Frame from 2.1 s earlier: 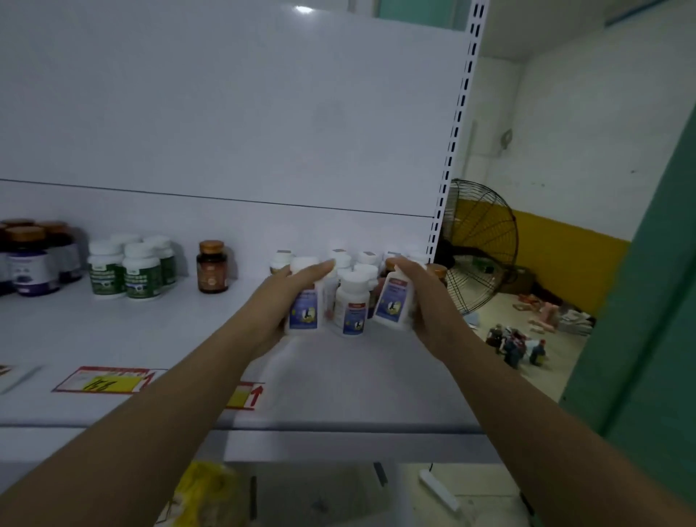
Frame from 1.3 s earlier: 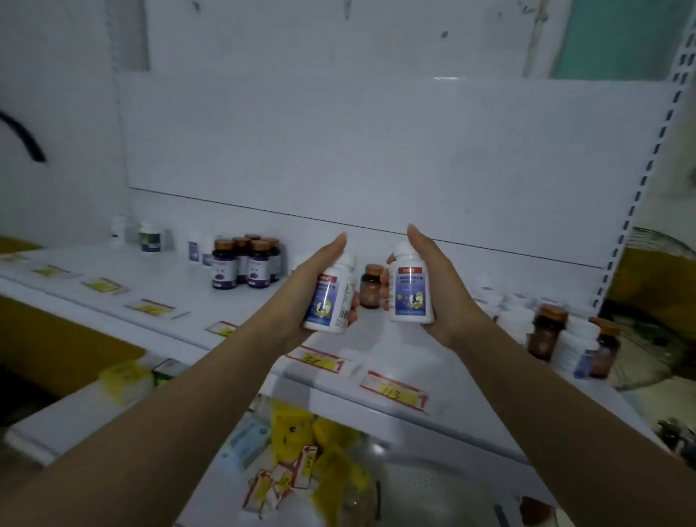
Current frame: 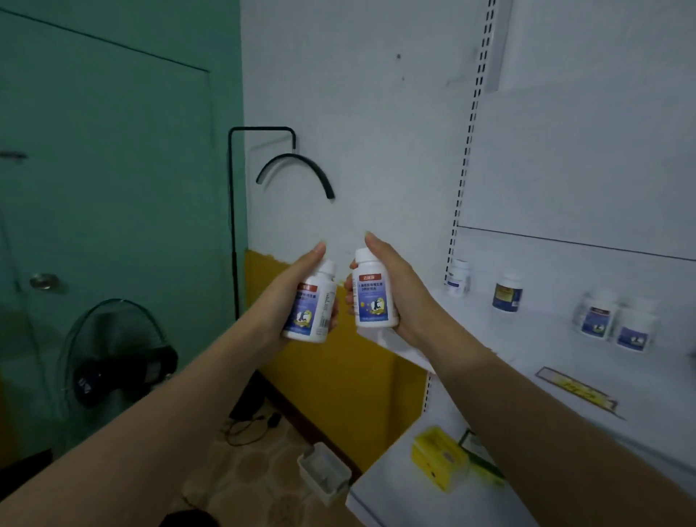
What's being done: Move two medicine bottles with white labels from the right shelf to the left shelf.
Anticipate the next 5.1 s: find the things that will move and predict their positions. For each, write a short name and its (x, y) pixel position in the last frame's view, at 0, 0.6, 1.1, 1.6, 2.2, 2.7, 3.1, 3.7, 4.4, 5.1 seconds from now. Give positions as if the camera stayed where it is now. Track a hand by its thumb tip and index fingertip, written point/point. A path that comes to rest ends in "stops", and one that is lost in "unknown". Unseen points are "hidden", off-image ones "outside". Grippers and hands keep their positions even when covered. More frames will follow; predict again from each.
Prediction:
white bottle with blue and red label: (312, 302) (536, 278) (580, 317) (593, 320) stops
white bottle with blue and red label: (373, 288) (589, 285) (634, 332) (635, 331) (634, 325) stops
left hand: (327, 247)/(338, 292) (565, 258)/(559, 268) (598, 309)/(586, 301) (617, 316)/(595, 305) (586, 342)/(575, 317) (689, 369)/(664, 358) unknown
right hand: (360, 238)/(349, 269) (572, 248)/(577, 262) (625, 306)/(643, 307) (633, 311)/(648, 308) (627, 354)/(667, 346) outside unknown

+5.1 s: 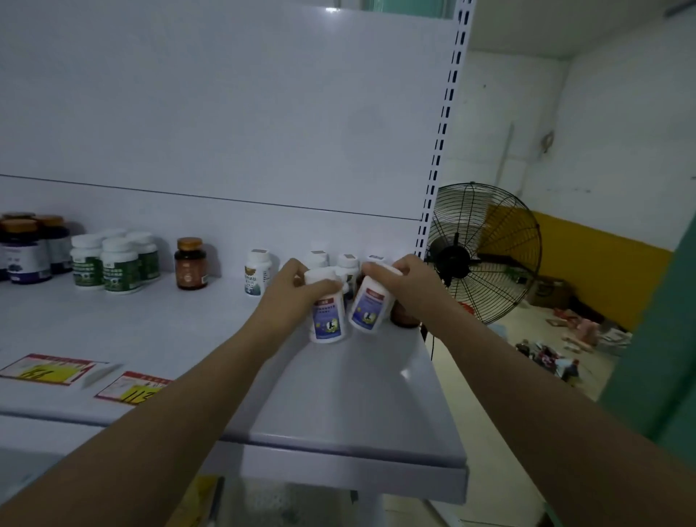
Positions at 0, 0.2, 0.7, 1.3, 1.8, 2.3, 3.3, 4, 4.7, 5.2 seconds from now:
white bottle with blue and red label: (326, 306) (316, 288) (286, 302) outside hidden hidden outside outside outside outside
white bottle with blue and red label: (372, 300) (390, 288) (360, 303) outside hidden hidden outside outside outside hidden
left hand: (337, 281)/(315, 281) (341, 253)/(328, 260) (311, 250)/(316, 278) outside unknown
right hand: (359, 263)/(388, 278) (362, 235)/(369, 259) (332, 234)/(330, 264) outside unknown

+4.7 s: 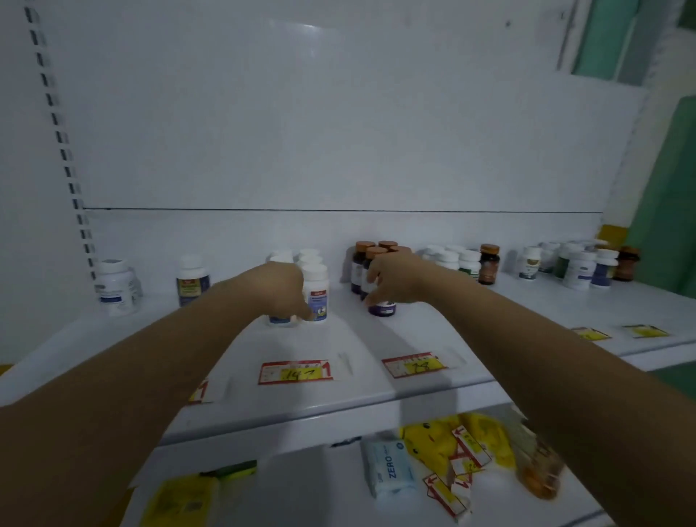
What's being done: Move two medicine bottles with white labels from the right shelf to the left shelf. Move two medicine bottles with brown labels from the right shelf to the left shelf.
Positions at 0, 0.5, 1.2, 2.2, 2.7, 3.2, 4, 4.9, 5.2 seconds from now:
brown bottle with orange cap: hidden (609, 255) (609, 255) (599, 265) (647, 231) (664, 241) (638, 304) (538, 268) (510, 272)
brown bottle with orange cap: (626, 264) (626, 264) (626, 264) (631, 264) (652, 232) (677, 229) (622, 271) (573, 263) (533, 266)
left hand: (318, 313)/(296, 306) (613, 337)/(572, 311) outside (615, 248)/(594, 249) (671, 213)/(650, 213) (684, 219)/(683, 222) outside/(637, 266) (566, 248)/(543, 232) (535, 260)/(518, 243)
right hand: (362, 296)/(368, 279) (659, 339)/(663, 330) outside (644, 253)/(640, 253) (671, 217)/(649, 219) outside/(676, 213) (652, 244)/(629, 254) (575, 240)/(557, 243) (532, 250)/(524, 248)

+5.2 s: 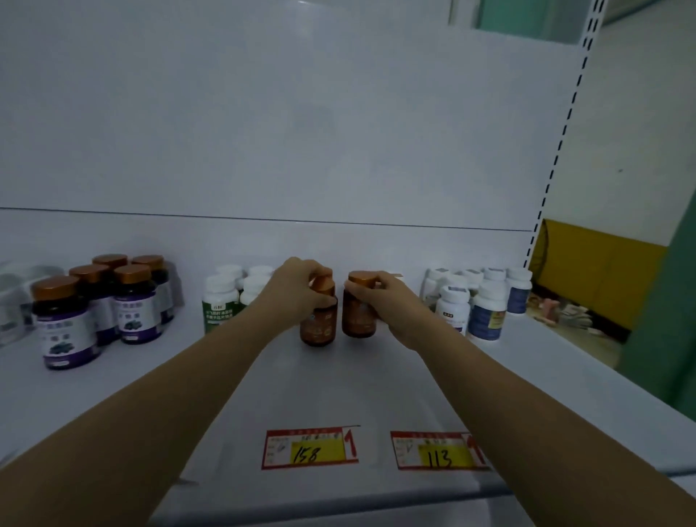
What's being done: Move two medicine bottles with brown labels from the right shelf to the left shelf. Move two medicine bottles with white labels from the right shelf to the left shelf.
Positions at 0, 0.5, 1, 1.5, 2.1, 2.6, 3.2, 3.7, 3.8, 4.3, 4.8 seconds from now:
brown bottle with orange cap: (360, 304) (348, 300) (350, 293) stops
white bottle with navy and yellow label: (488, 311) (488, 311) (488, 311) (488, 311) hidden hidden (545, 272) (542, 274) (521, 277) (224, 392) hidden
white bottle with navy and yellow label: (518, 290) (518, 290) (518, 290) (518, 290) (518, 290) (516, 290) (587, 259) (569, 264) (546, 265) (311, 324) hidden
left hand: (335, 297)/(330, 270) (329, 293)/(310, 272) (326, 297)/(309, 265) (454, 352)/(433, 331) (521, 302)/(497, 284) (511, 307)/(490, 279) (571, 234)/(543, 249) (568, 219)/(540, 243) (552, 220)/(516, 244) (272, 271)/(257, 295) unknown
right hand: (344, 281)/(348, 277) (335, 281)/(347, 279) (354, 305)/(367, 303) (492, 359)/(502, 342) (590, 342)/(586, 326) (514, 290)/(522, 279) (571, 246)/(557, 247) (562, 227)/(554, 233) (540, 226)/(515, 236) (269, 270)/(239, 285) unknown

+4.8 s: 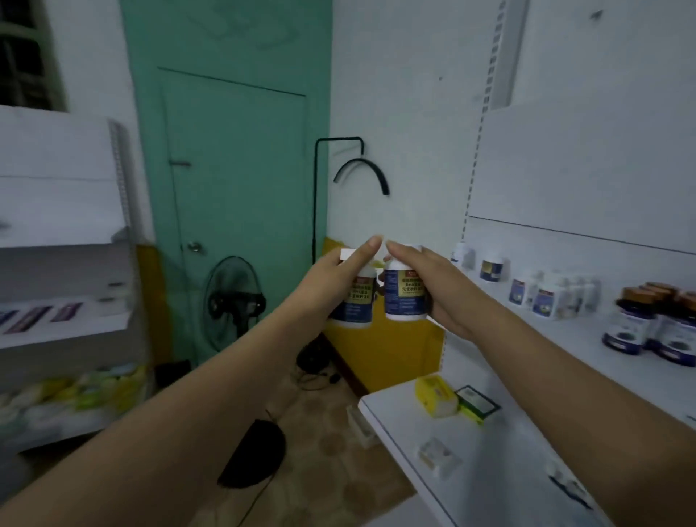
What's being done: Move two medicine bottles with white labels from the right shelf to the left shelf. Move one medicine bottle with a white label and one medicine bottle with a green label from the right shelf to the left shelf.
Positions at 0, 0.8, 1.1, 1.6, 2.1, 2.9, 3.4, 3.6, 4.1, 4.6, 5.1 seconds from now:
white bottle with navy and yellow label: (353, 289) (391, 238) (433, 242) (469, 264) (481, 269) stops
white bottle with navy and yellow label: (405, 285) (417, 237) (456, 241) (497, 266) (502, 270) stops
left hand: (386, 235)/(383, 263) (403, 208)/(408, 225) (442, 222)/(449, 233) (475, 259)/(477, 253) (486, 263)/(485, 260) (458, 281)/(457, 281) (474, 284)/(465, 284) (513, 301)/(514, 303) outside unknown
right hand: (384, 244)/(379, 254) (403, 215)/(404, 224) (440, 216)/(449, 229) (487, 249)/(497, 255) (494, 253)/(507, 259) (481, 275)/(491, 280) (495, 282)/(505, 287) (545, 307)/(560, 317) unknown

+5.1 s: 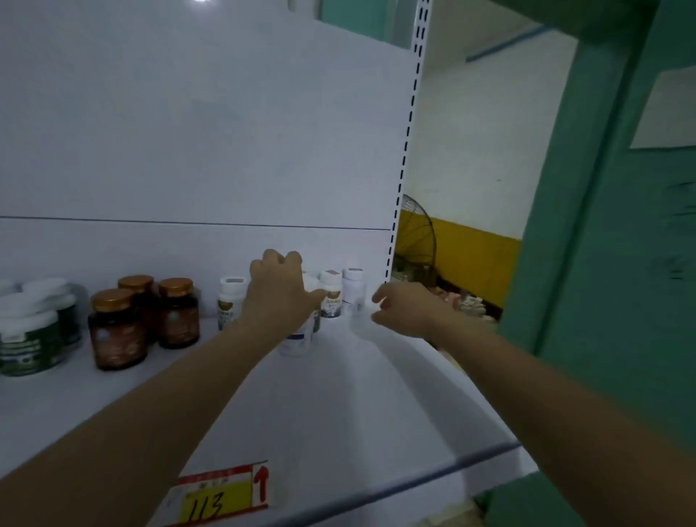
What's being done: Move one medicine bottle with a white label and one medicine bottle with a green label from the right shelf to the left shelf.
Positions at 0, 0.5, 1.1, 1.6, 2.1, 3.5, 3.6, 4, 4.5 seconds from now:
white bottle with blue-striped white label: (296, 331) (295, 321) (288, 297) (261, 302) outside outside outside outside hidden
white bottle with green label: hidden (302, 304) (324, 292) (319, 288) outside outside outside outside hidden
left hand: (322, 284)/(297, 262) (322, 330)/(305, 314) (321, 313)/(314, 287) (291, 282)/(280, 277) outside outside outside outside unknown
right hand: (370, 313)/(371, 297) (312, 308)/(307, 303) (321, 286)/(314, 280) (293, 243)/(294, 271) outside outside outside outside outside

